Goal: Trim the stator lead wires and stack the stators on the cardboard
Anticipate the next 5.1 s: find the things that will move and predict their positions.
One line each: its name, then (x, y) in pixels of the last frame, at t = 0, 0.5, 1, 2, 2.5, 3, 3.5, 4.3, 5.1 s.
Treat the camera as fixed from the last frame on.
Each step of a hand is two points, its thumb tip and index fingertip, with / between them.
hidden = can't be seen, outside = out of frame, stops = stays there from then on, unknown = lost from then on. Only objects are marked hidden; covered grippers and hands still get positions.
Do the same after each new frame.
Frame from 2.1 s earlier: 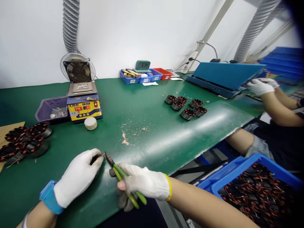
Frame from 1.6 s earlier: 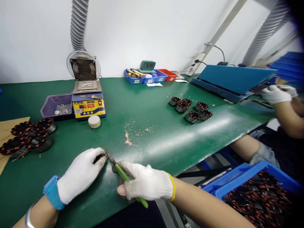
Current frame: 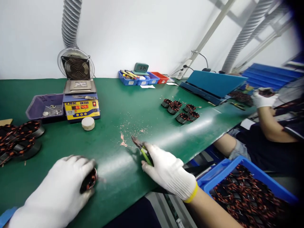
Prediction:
black stator with copper windings: (89, 179) (90, 176) (91, 173) (90, 173) (90, 176) (89, 174) (91, 169) (93, 169) (95, 169)
left hand: (89, 187)/(91, 175) (96, 184)/(92, 154) (90, 182)/(88, 139) (89, 177)/(95, 144) (90, 179)/(94, 161) (91, 169)/(92, 162) (92, 162)/(95, 168) (93, 164)/(95, 169) (94, 164)/(96, 169)
right hand: (145, 161)/(144, 145) (111, 182)/(106, 154) (99, 162)/(96, 160) (98, 159)/(98, 160) (96, 164)/(100, 166) (107, 166)/(102, 155) (105, 166)/(101, 163) (103, 162)/(101, 167) (101, 164)/(100, 166)

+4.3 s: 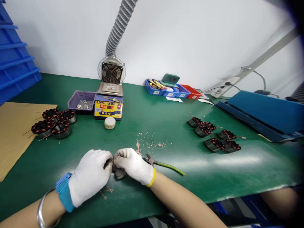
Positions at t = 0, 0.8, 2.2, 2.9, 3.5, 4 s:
left hand: (107, 160)/(108, 166) (108, 161)/(109, 167) (110, 162)/(109, 167) (109, 162)/(108, 168) (107, 155)/(109, 158) (105, 171)/(109, 171)
right hand: (116, 162)/(114, 166) (114, 163)/(113, 165) (115, 162)/(115, 170) (117, 164)/(118, 163) (122, 149)/(127, 155) (112, 172)/(115, 177)

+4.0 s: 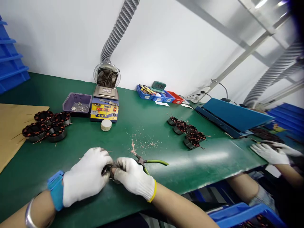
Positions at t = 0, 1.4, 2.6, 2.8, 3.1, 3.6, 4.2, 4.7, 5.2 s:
black stator with copper windings: (106, 170) (107, 164) (107, 166) (108, 166) (107, 166) (108, 166) (110, 167) (111, 168) (112, 168)
left hand: (105, 171)/(109, 171) (109, 161)/(109, 167) (110, 162)/(109, 169) (109, 162)/(109, 169) (109, 163)/(109, 169) (109, 162)/(108, 169) (113, 166)/(118, 151) (111, 166)/(113, 168) (116, 162)/(116, 166)
right hand: (112, 171)/(115, 175) (119, 164)/(114, 161) (117, 167)/(114, 162) (118, 165)/(115, 165) (114, 162)/(112, 170) (116, 167)/(115, 166) (128, 159)/(129, 163) (121, 171)/(119, 172) (120, 165)/(120, 168)

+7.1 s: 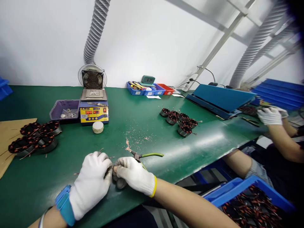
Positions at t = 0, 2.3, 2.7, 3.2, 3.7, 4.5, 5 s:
green-handled cutting pliers: (144, 158) (144, 158) (143, 158) (145, 152) (119, 183) (119, 183) (129, 180)
black stator with copper windings: (108, 171) hidden (101, 165) stops
left hand: (108, 166)/(109, 172) (101, 166)/(100, 168) (101, 160)/(101, 165) (102, 158)/(100, 164) (102, 158)/(103, 161) (102, 159)/(102, 163) (101, 162)/(102, 163)

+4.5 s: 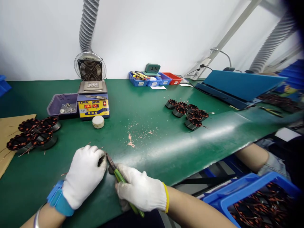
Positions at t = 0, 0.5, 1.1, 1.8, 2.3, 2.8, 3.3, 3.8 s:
green-handled cutting pliers: (121, 179) (132, 177) (118, 168) (118, 168) (118, 168) (117, 168) (119, 168) (116, 166)
black stator with copper windings: (101, 161) (101, 161) (101, 162) (101, 162) (101, 162) (100, 162) (100, 164) (92, 159)
left hand: (102, 156)/(102, 160) (101, 159)/(102, 159) (101, 158)/(101, 162) (100, 158)/(100, 163) (101, 158)/(101, 163) (102, 158)/(102, 162) (101, 162)/(102, 165) (93, 149)/(94, 149)
right hand: (119, 191)/(115, 182) (131, 188)/(119, 173) (116, 178)/(111, 168) (112, 178)/(111, 169) (114, 179)/(110, 168) (116, 178)/(111, 170) (118, 178)/(110, 166) (114, 174)/(109, 165)

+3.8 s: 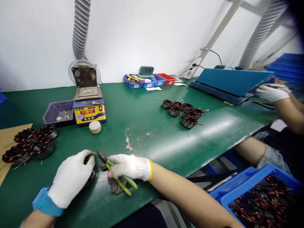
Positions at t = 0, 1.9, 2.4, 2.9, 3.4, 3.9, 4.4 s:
green-handled cutting pliers: (114, 171) hidden (170, 143) stops
black stator with copper windings: (89, 166) (55, 150) (56, 144) (56, 139) stops
black stator with copper windings: (189, 122) hidden hidden (191, 120) (189, 121) (119, 173) (106, 175)
left hand: (91, 156)/(92, 156) (87, 157)/(79, 142) unknown

